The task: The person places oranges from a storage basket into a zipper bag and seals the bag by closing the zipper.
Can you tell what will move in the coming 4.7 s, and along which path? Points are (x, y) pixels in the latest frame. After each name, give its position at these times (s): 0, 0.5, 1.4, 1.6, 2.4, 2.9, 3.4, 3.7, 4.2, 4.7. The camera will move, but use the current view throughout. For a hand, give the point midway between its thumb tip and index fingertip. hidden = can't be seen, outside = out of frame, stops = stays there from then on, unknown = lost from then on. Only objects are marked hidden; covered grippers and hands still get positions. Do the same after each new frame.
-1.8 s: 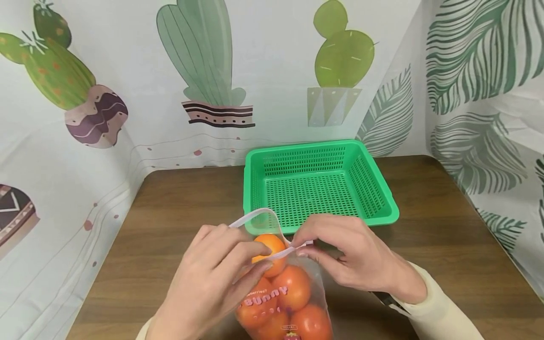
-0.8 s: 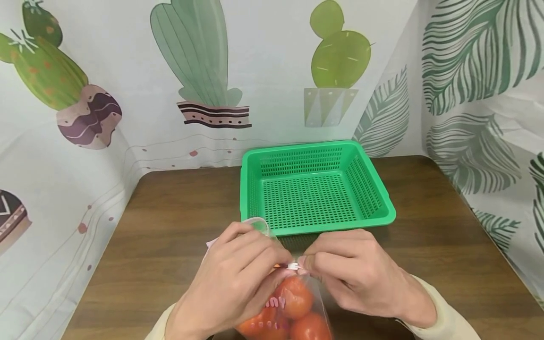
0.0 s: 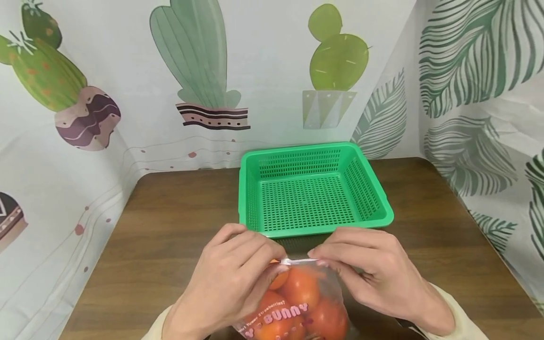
clear zipper bag of oranges: (292, 302) (296, 297) (284, 286) (283, 285) (279, 276) (279, 274) (277, 272) (278, 272) (281, 266) (284, 266)
left hand: (287, 261) (281, 266) (247, 270) (241, 271) (222, 265) (215, 269) (210, 269) (210, 268) (204, 265) (205, 256)
right hand: (321, 261) (337, 258) (345, 251) (350, 250) (356, 236) (359, 230) (358, 226) (359, 222) (363, 217) (364, 216)

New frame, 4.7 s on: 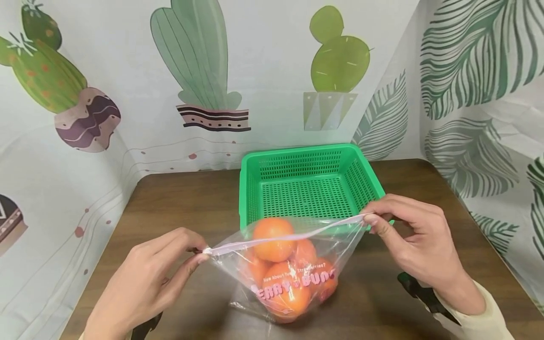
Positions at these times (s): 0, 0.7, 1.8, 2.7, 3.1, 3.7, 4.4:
clear zipper bag of oranges: (286, 269) (286, 275) (296, 287) (302, 290) (304, 290) (306, 291) (301, 285)
left hand: (206, 259) (214, 262) (220, 265) (249, 292) (257, 288) (256, 279) (254, 262)
right hand: (366, 219) (357, 233) (337, 251) (341, 251) (345, 254) (344, 251) (349, 246)

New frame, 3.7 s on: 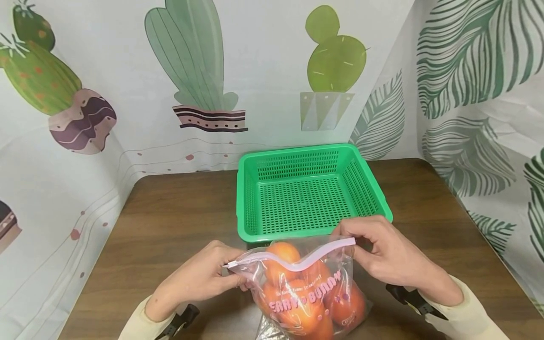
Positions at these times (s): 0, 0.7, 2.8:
clear zipper bag of oranges: (303, 292) (298, 286) (189, 244)
left hand: (253, 281) (251, 263) (150, 209)
right hand: (341, 252) (346, 247) (228, 200)

